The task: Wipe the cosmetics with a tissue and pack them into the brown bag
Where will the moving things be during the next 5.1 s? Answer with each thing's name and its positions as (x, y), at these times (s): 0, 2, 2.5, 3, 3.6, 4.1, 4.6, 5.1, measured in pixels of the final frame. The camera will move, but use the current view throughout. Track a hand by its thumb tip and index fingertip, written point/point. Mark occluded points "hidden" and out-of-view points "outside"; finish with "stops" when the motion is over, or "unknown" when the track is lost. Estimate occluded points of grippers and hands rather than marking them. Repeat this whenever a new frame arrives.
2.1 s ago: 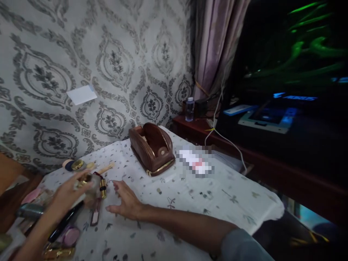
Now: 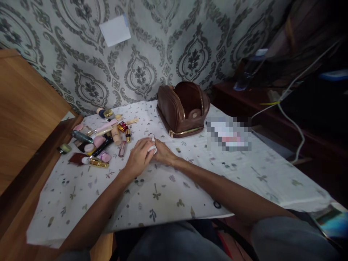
white tissue: (152, 147) (145, 147) (139, 156) (144, 156) (135, 156) (140, 159) (132, 150) (137, 151)
frosted jar with gold lid: hidden (152, 148) (147, 150) (149, 144) (142, 154) (144, 150) (142, 153) (144, 149)
left hand: (154, 149)/(156, 145) (146, 135)/(144, 138) (135, 145)/(135, 149) (144, 154)/(141, 147) (137, 144)/(142, 148) (140, 153)/(140, 145) (134, 148)/(136, 146) (138, 148)/(140, 142)
right hand: (147, 155)/(145, 140) (146, 159)/(151, 128) (143, 157)/(139, 141) (147, 145)/(146, 137) (143, 156)/(140, 145) (143, 153)/(143, 146) (146, 151)/(142, 144) (145, 153)/(142, 142)

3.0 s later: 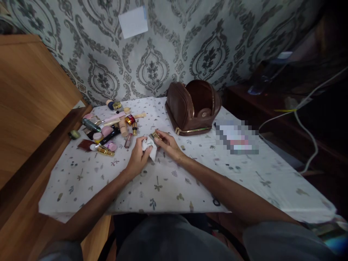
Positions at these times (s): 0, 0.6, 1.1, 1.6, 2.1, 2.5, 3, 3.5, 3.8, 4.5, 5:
white tissue: (150, 148) (141, 147) (146, 150) (139, 141) (143, 143) (150, 145) (149, 144) (149, 144) (147, 143) (148, 144) (147, 141)
frosted jar with gold lid: (156, 138) (148, 146) (151, 143) (149, 145) (151, 142) (154, 141) (155, 139) stops
left hand: (151, 147)/(148, 139) (145, 137)/(148, 141) (147, 145)/(147, 138) (141, 140)/(142, 138) (145, 140)/(147, 135) (153, 149)/(152, 134) (153, 146)/(153, 134) (153, 147)/(152, 134) (150, 145)/(151, 134) (151, 145)/(152, 135) (152, 145)/(149, 129)
right hand: (154, 138)/(153, 130) (150, 147)/(147, 138) (149, 145)/(149, 140) (152, 143)/(149, 137) (152, 145)/(149, 136) (153, 140)/(152, 138) (154, 140)/(153, 136) (153, 141)/(154, 137) (152, 142)/(152, 133) (153, 141)/(152, 137) (156, 136)/(155, 137)

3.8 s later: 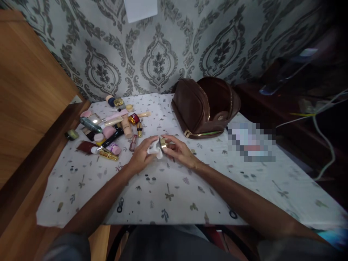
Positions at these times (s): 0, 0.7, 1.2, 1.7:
left hand: (159, 152)/(160, 138) (161, 152)/(162, 140) (162, 151)/(158, 134) (157, 149)/(155, 151)
right hand: (163, 149)/(161, 137) (164, 147)/(161, 142) (167, 143)/(164, 141) (164, 149)/(167, 135)

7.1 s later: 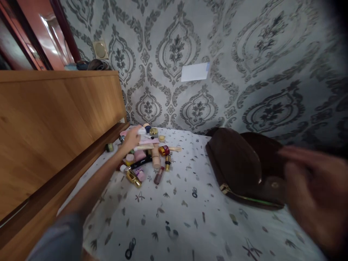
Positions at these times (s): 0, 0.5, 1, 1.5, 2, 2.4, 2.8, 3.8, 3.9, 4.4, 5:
white tissue: (141, 131) (141, 125) (141, 120) (181, 192) (192, 206) (197, 207) (189, 194) (196, 212) (195, 213) (180, 195) (182, 218)
round jar with pink lid: (124, 134) (135, 128) (146, 123) (192, 205) (194, 204) (199, 210) (193, 206) (198, 210) (199, 210) (197, 206) (197, 211)
left hand: (139, 136)/(142, 130) (133, 135)/(127, 132) (145, 125)/(143, 123) (186, 199)/(187, 187) (186, 203)/(196, 206) (189, 200)/(203, 205) (180, 192)/(195, 192) (181, 213)/(208, 225) (182, 209)/(208, 219) (177, 196)/(187, 193) (181, 219)/(185, 212)

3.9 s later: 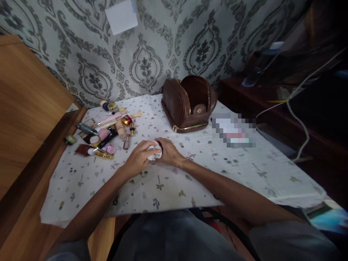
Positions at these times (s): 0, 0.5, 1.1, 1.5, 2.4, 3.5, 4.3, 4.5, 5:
white tissue: (154, 153) (144, 148) (146, 160) (143, 157) (148, 146) (150, 158) (152, 158) (152, 157) (147, 151)
round jar with pink lid: (157, 150) (154, 148) (153, 151) (155, 153) (158, 150) (161, 153) (161, 149) (160, 151) (159, 157)
left hand: (145, 156)/(162, 152) (141, 150)/(148, 144) (145, 162)/(148, 156) (144, 157)/(144, 154) (147, 147)/(154, 142) (141, 161)/(155, 153) (142, 162)/(157, 151) (143, 162)/(155, 149) (154, 159)/(151, 144)
right hand: (152, 158)/(152, 144) (151, 158)/(153, 144) (151, 157)/(152, 143) (153, 158)/(151, 142) (160, 160)/(155, 137) (151, 162)/(149, 139) (154, 154)/(156, 138) (155, 159)/(154, 140) (156, 166)/(154, 144)

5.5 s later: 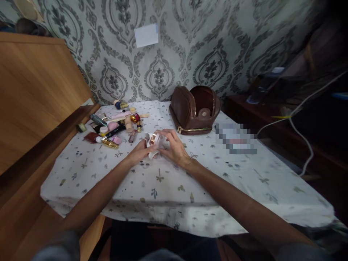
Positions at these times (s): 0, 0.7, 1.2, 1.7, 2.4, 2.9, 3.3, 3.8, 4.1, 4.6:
white tissue: (152, 150) (156, 144) (158, 147) (157, 138) (154, 140) (157, 146) (155, 145) (157, 142) (164, 145) (158, 142)
round jar with pink lid: (156, 140) (162, 142) (166, 144) (160, 145) (160, 142) (164, 143) (163, 143) (163, 144) (169, 132) (167, 137)
left hand: (158, 146)/(158, 142) (154, 141)/(153, 141) (151, 152)/(160, 137) (161, 152)/(153, 130) (158, 146)/(156, 140) (157, 151)/(160, 134) (151, 148)/(158, 133) (150, 146)/(157, 129) (160, 154)/(169, 141) (156, 144)/(155, 141)
right hand: (159, 147)/(156, 133) (158, 146)/(159, 141) (161, 148)/(159, 142) (160, 143)/(161, 138) (161, 140)/(161, 136) (158, 148)/(159, 139) (163, 137)/(164, 136) (162, 137)/(158, 141) (172, 127)/(162, 133) (172, 127)/(163, 134)

